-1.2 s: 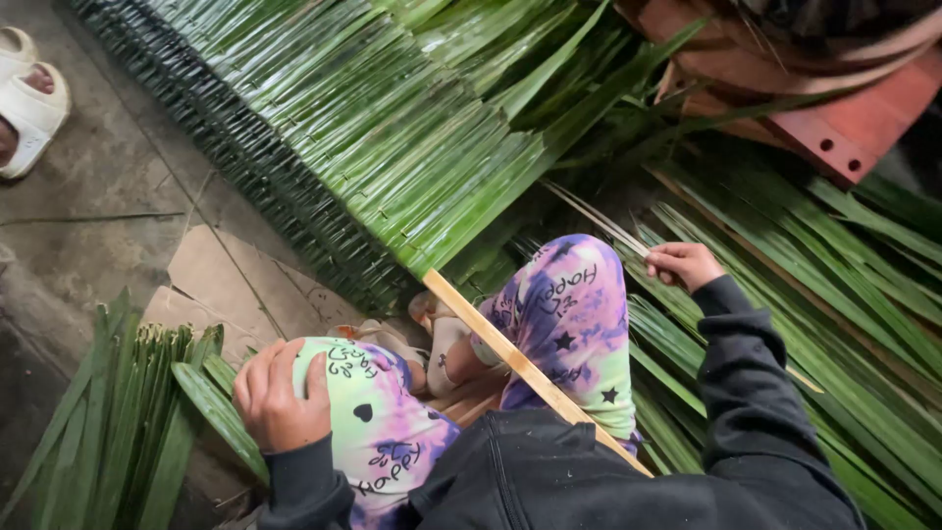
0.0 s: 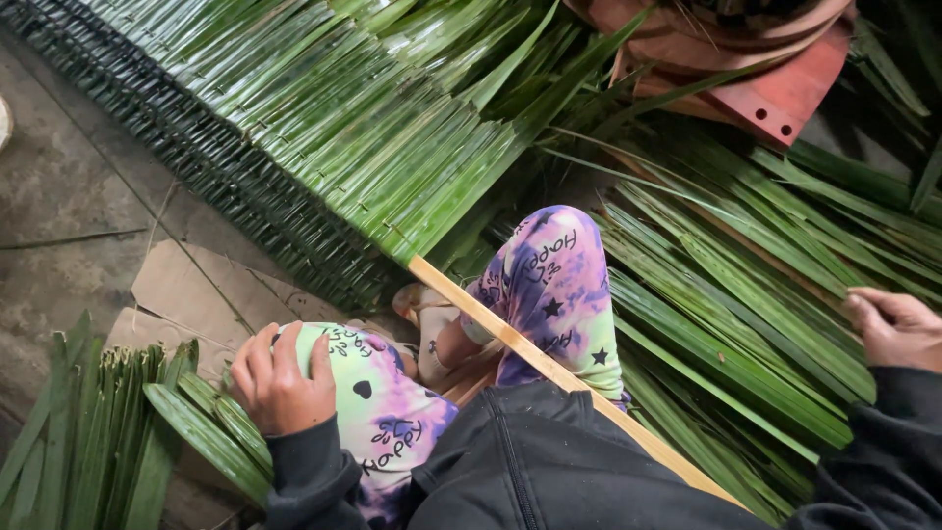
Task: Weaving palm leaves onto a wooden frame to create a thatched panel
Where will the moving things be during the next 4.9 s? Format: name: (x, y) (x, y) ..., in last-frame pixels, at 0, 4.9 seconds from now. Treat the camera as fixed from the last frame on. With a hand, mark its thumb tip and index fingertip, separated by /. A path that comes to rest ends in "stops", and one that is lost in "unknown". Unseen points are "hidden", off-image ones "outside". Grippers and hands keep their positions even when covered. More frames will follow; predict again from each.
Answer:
long thin pale binding strip: (721, 211) (363, 118)
long thin green binding strip: (692, 202) (371, 120)
left hand: (322, 338)/(299, 326) (136, 93)/(182, 109)
right hand: (857, 297)/(862, 286) (382, 162)/(391, 170)

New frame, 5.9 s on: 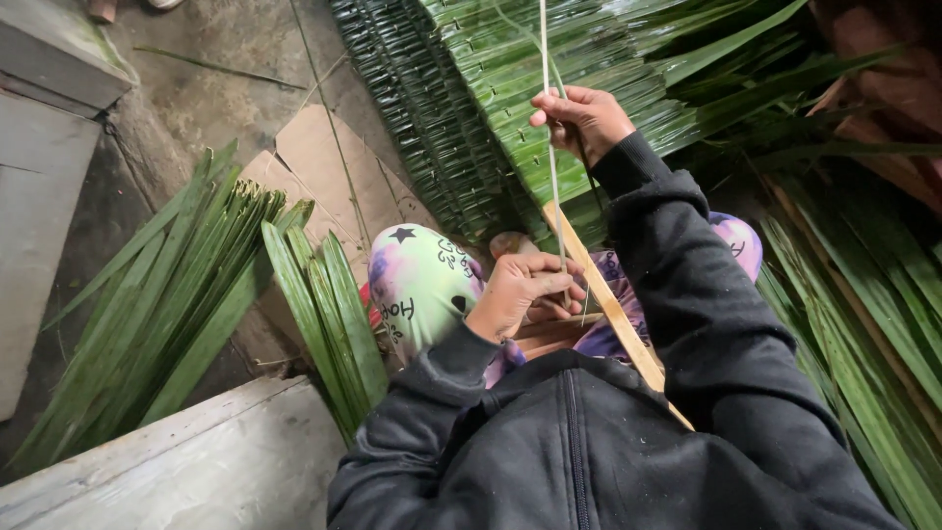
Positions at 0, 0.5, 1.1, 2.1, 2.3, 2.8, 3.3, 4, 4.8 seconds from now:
long thin pale binding strip: (549, 118) (533, 72) (454, 123) (383, 93) (432, 165) (489, 35) (486, 1) (600, 235) (404, 177)
long thin green binding strip: (558, 77) (535, 51) (636, 49) hidden hidden hidden hidden hidden hidden
left hand: (566, 280)/(579, 271) (552, 274)/(560, 264) (531, 259)/(538, 251) (517, 255)/(523, 245) (525, 255)/(531, 247) (545, 276)/(549, 271) (567, 307)/(569, 306) (578, 322)/(573, 314) (536, 249)/(535, 250)
right hand: (546, 99)/(538, 101) (545, 89)/(537, 90) (620, 95)/(625, 93) (585, 37)/outside (592, 79)/(616, 43) (518, 133)/(516, 123) (479, 14)/outside (552, 74)/(543, 56) (618, 176)/(615, 186)

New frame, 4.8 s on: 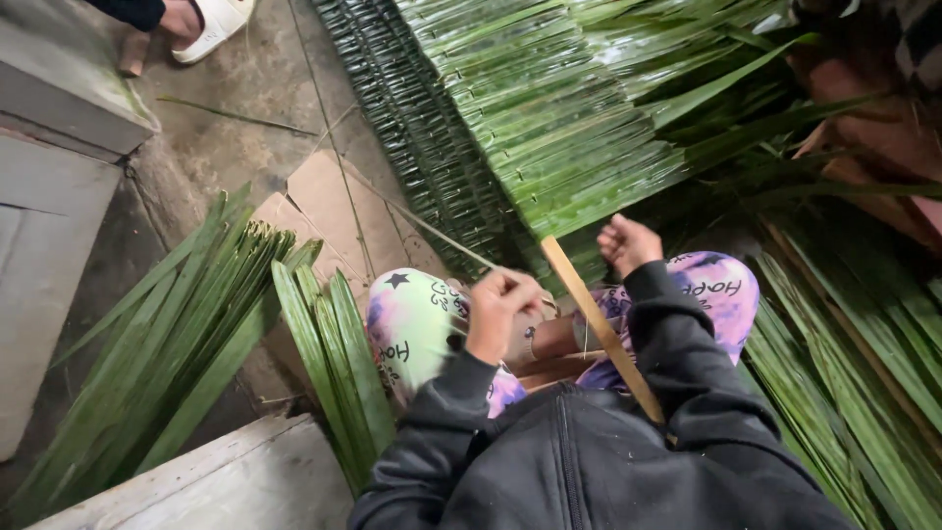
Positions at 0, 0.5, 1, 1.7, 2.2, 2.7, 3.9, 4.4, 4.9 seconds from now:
long thin pale binding strip: (412, 218) (396, 119) (425, 105) (434, 147) (442, 133) (401, 122) (489, 99) (495, 105) (530, 110)
palm leaf panel on wooden slat: (537, 103) (553, 108) (562, 113) (562, 116) (560, 116) (553, 115) (564, 110) (566, 114) (561, 107)
left hand: (537, 286)/(535, 287) (521, 192)/(522, 188) (528, 193)/(529, 190) (522, 180)/(515, 188) (569, 246)/(560, 249) (521, 188)/(523, 191) (545, 206)/(540, 205) (549, 197)/(541, 196) (518, 237)/(528, 227)
right hand: (615, 215)/(612, 223) (577, 202)/(569, 215) (566, 206)/(568, 208) (570, 208)/(571, 211) (570, 206)/(568, 210) (566, 204)/(568, 211) (558, 206)/(568, 210) stops

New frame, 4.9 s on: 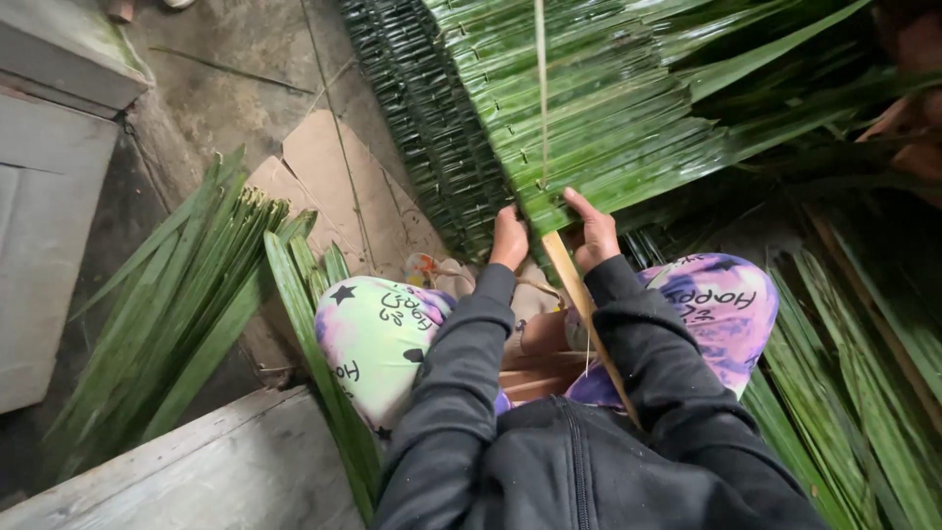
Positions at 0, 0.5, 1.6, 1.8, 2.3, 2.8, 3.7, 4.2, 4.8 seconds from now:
long thin pale binding strip: (542, 81) (564, 78) (580, 76) (584, 71) (579, 76) (570, 79) (559, 65) (518, 59) (554, 59)
palm leaf panel on wooden slat: (567, 91) (562, 84) (567, 87) (568, 87) (569, 91) (568, 93) (562, 75) (555, 61) (568, 53)
left hand: (522, 220)/(534, 210) (525, 285)/(516, 271) (523, 238)/(528, 234) (535, 231)/(536, 219) (543, 216)/(541, 209) (547, 220)/(544, 211) (556, 196)/(551, 177) (556, 169)/(550, 167) outside

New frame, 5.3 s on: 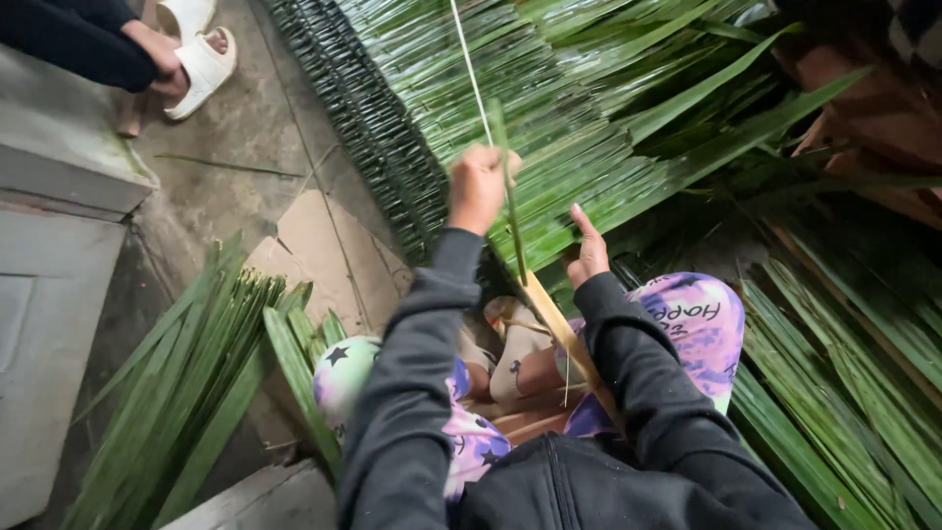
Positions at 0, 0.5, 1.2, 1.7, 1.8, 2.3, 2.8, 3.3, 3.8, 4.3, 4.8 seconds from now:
long thin pale binding strip: (483, 118) (489, 155) (501, 206) (549, 328) (553, 327) (560, 337) (618, 373) (582, 365) (680, 404) (718, 460) (582, 351)
palm leaf panel on wooden slat: (508, 121) (506, 132) (507, 135) (513, 143) (515, 146) (514, 142) (516, 131) stops
left hand: (512, 156)/(510, 163) (548, 202)/(545, 203) (502, 271)/(513, 259) (628, 407)/(616, 411) (620, 397)/(605, 379) (629, 380)/(626, 381) (560, 304)/(557, 307) (682, 444)/(661, 415) (641, 377)/(635, 384) (691, 439)/(685, 440) (508, 225)/(498, 227)
right hand: (570, 200)/(576, 213) (569, 205)/(582, 208) (544, 234)/(549, 248) (533, 247)/(540, 262) (534, 247)/(540, 261) (536, 244)/(549, 260) (544, 236)/(551, 251) (544, 241)/(549, 253) (539, 235)/(548, 249) stops

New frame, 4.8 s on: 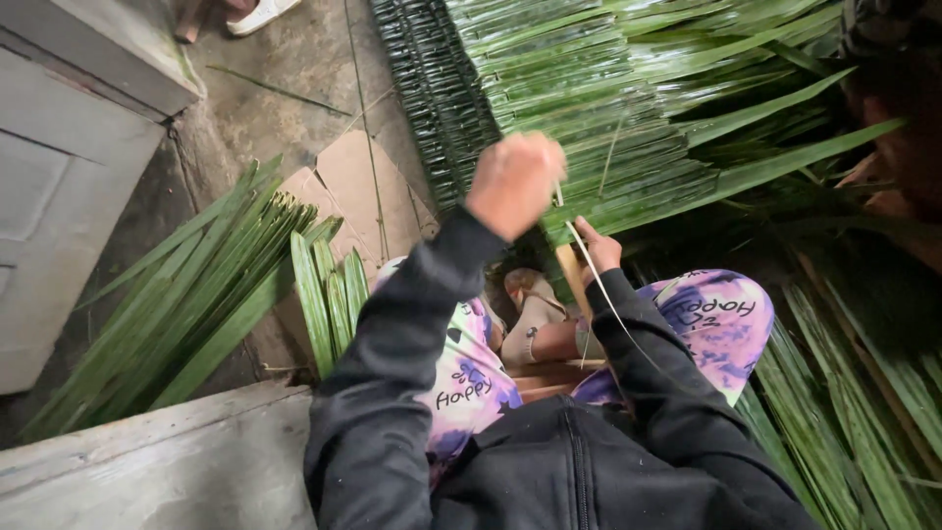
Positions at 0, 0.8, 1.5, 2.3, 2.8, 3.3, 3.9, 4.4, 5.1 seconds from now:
long thin pale binding strip: (618, 317) (651, 379) (656, 390) (701, 384) (615, 392) (638, 321) (688, 376) (696, 381) (668, 387)
palm leaf panel on wooden slat: (581, 106) (577, 107) (573, 106) (575, 110) (577, 108) (581, 118) (580, 118) (582, 124) (581, 125)
left hand: (570, 179)/(559, 179) (538, 167)/(528, 168) (519, 179)/(523, 177) (567, 176)/(561, 182) (537, 156)/(532, 156) (529, 182)/(529, 178) (532, 203)/(529, 203) stops

